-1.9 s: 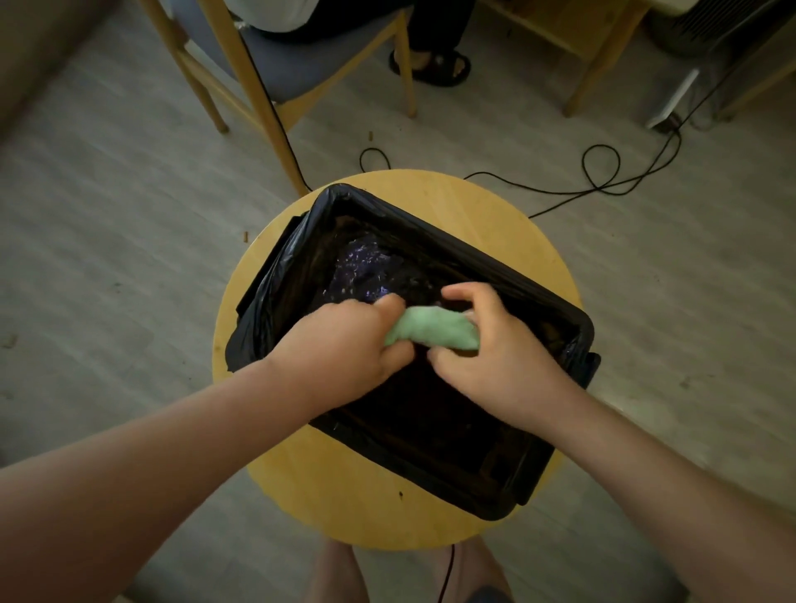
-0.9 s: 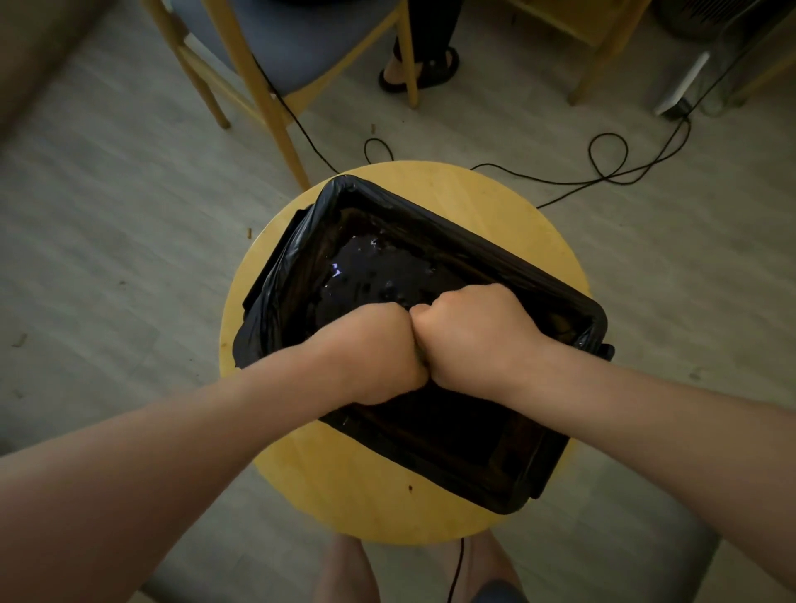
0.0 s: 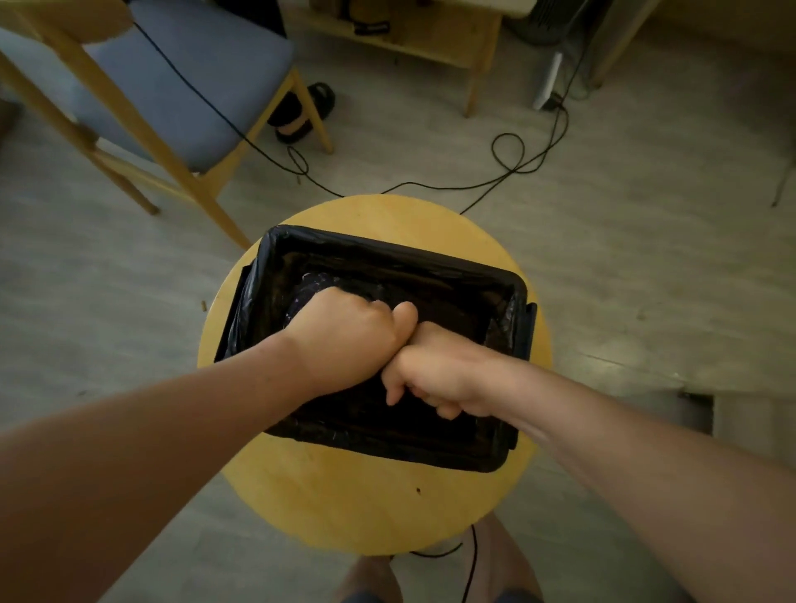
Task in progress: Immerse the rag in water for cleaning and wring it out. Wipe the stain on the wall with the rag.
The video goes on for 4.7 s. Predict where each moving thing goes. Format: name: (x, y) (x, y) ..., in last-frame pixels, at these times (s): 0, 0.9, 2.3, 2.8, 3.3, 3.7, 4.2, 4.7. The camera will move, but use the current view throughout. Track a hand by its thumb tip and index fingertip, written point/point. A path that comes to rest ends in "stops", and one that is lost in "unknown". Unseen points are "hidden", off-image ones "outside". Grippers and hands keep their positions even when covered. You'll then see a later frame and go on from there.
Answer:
light green rag: hidden (750, 532) outside hidden hidden hidden hidden hidden
left hand: (370, 343)/(374, 330) (788, 544)/(729, 478) unknown
right hand: (397, 398)/(405, 380) (766, 548)/(787, 564) unknown

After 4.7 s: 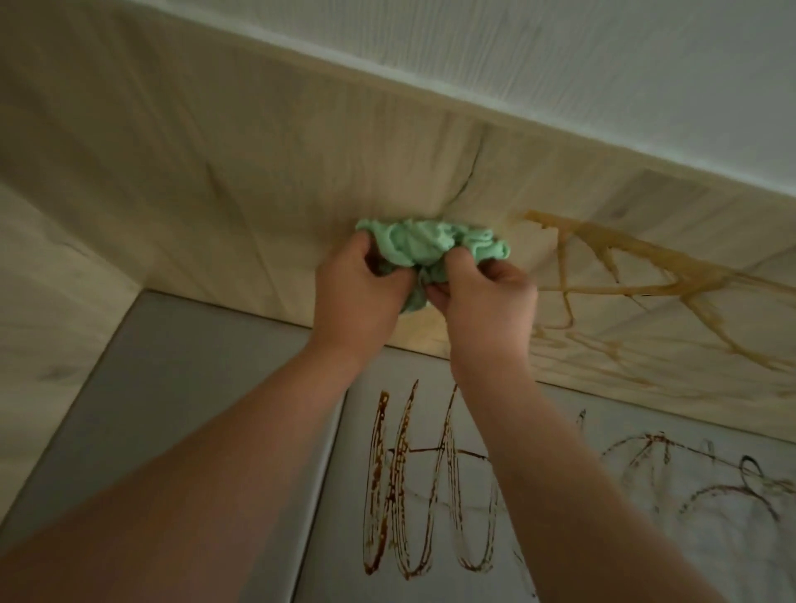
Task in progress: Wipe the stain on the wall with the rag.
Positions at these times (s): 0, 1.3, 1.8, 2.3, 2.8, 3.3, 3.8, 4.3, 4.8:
light green rag: (429, 249) (399, 331) (434, 342) (470, 300) (556, 231) (644, 271) (495, 326) (457, 353) (530, 339)
left hand: (409, 263)/(404, 249) (387, 325)/(381, 339) (416, 343)/(415, 337) (446, 301)/(450, 301) (534, 229)/(532, 212) (618, 274)/(621, 260) (475, 325)/(477, 329) (442, 359)/(446, 349) (488, 344)/(510, 326)
right hand: (449, 261)/(445, 285) (404, 348)/(398, 329) (440, 349)/(437, 342) (487, 309)/(476, 299) (562, 278)/(533, 252) (622, 286)/(603, 272) (486, 332)/(483, 325) (450, 367)/(453, 353) (524, 347)/(530, 333)

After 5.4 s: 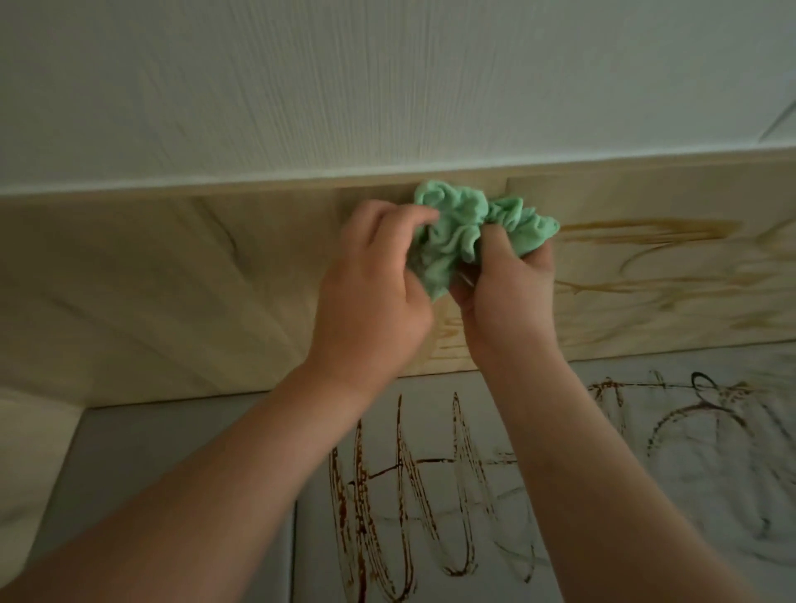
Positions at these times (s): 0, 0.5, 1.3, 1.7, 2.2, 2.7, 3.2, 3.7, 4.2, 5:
light green rag: (470, 231) (506, 256) (466, 337) (421, 368) (453, 366) (526, 261) (575, 244) (647, 244) (686, 242) (636, 284)
left hand: (388, 265)/(422, 212) (385, 241)/(416, 160) (424, 237)/(422, 163) (422, 234)/(423, 165) (417, 228)/(423, 162) (413, 246)/(415, 177) (511, 233)/(546, 190) (643, 173)/(736, 129) (662, 182)/(738, 133) (660, 177)/(745, 124)
right hand: (479, 237)/(484, 221) (532, 241)/(547, 225) (487, 327)/(500, 332) (429, 376)/(446, 361) (447, 363)/(463, 357) (528, 253)/(574, 229) (612, 226)/(624, 219) (634, 252)/(670, 234) (688, 234)/(723, 227) (650, 275)/(664, 298)

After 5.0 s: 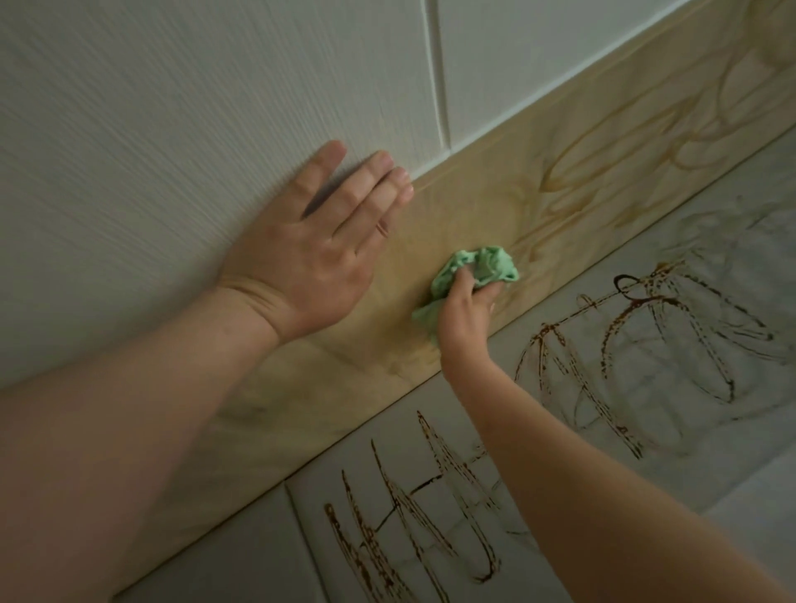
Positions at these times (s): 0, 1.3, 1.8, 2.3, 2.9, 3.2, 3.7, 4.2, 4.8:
light green rag: (470, 274) (470, 319) (455, 340) (485, 319) (390, 344) (539, 236) (471, 311) (510, 310) (611, 157)
left hand: (374, 230)/(402, 162) (488, 200)/(527, 130) (478, 204)/(521, 132) (480, 206)/(519, 134) (481, 206)/(523, 131) (477, 207)/(518, 134) (497, 207)/(540, 122) (574, 145)/(623, 50) (588, 136)/(631, 56)
right hand: (469, 267)/(504, 269) (467, 311)/(476, 320) (460, 326)/(440, 336) (493, 307)/(471, 319) (410, 311)/(388, 314) (527, 242)/(538, 241) (464, 293)/(469, 304) (495, 298)/(521, 310) (561, 174)/(588, 132)

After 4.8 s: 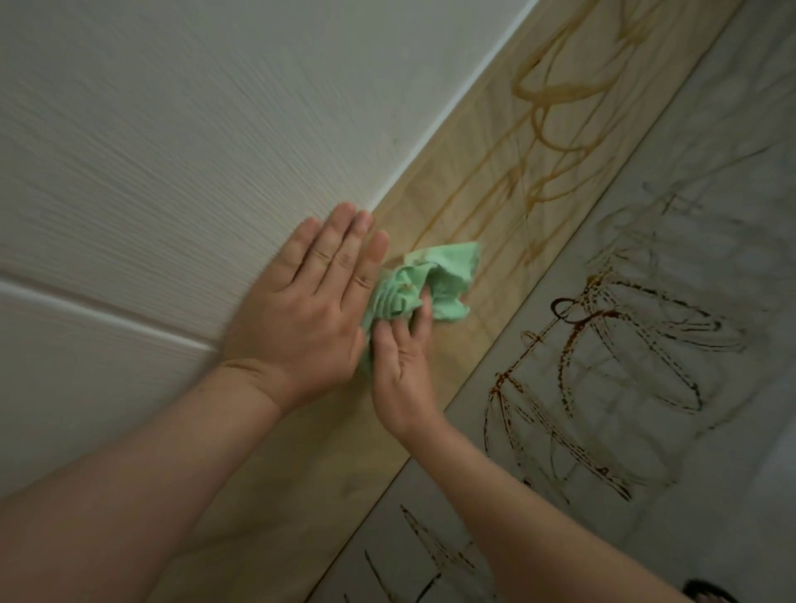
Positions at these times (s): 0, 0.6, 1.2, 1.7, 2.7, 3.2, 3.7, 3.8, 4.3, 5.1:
light green rag: (423, 285) (473, 233) (477, 275) (464, 239) (569, 330) (590, 324) (583, 311) (581, 312) (579, 329) (508, 301)
left hand: (372, 298)/(378, 218) (366, 303)/(374, 217) (364, 302)/(367, 219) (363, 304)/(363, 217) (515, 322)/(546, 315) (549, 313)/(546, 308) (554, 296)/(556, 293) (555, 291)/(561, 289) (527, 312)/(514, 318) (456, 278)/(459, 260)
right hand: (381, 316)/(390, 271) (444, 239)/(473, 228) (475, 265)/(478, 275) (444, 248)/(458, 232) (592, 293)/(581, 291) (595, 264)/(565, 267) (591, 258)/(591, 255) (583, 289)/(576, 289) (601, 292)/(563, 300) (527, 289)/(506, 280)

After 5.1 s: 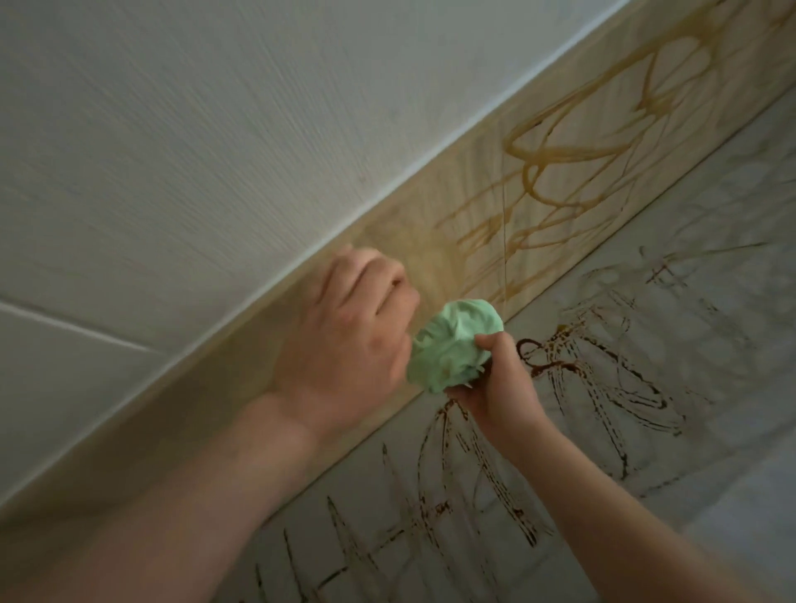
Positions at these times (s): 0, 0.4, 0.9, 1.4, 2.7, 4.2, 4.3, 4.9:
light green rag: (453, 344) (445, 308) (416, 366) (438, 350) (494, 171) (638, 69) (588, 113) (604, 107)
left hand: (391, 323)/(401, 304) (385, 271)/(418, 203) (394, 269)/(420, 200) (387, 273)/(413, 203) (413, 223)/(426, 156) (517, 144)/(546, 46) (517, 144)/(542, 48) (522, 143)/(549, 40)
right hand: (472, 339)/(459, 322) (448, 311)/(464, 290) (420, 367)/(428, 357) (445, 350)/(446, 340) (468, 229)/(480, 153) (588, 129)/(635, 66) (544, 166)/(585, 107) (564, 152)/(605, 91)

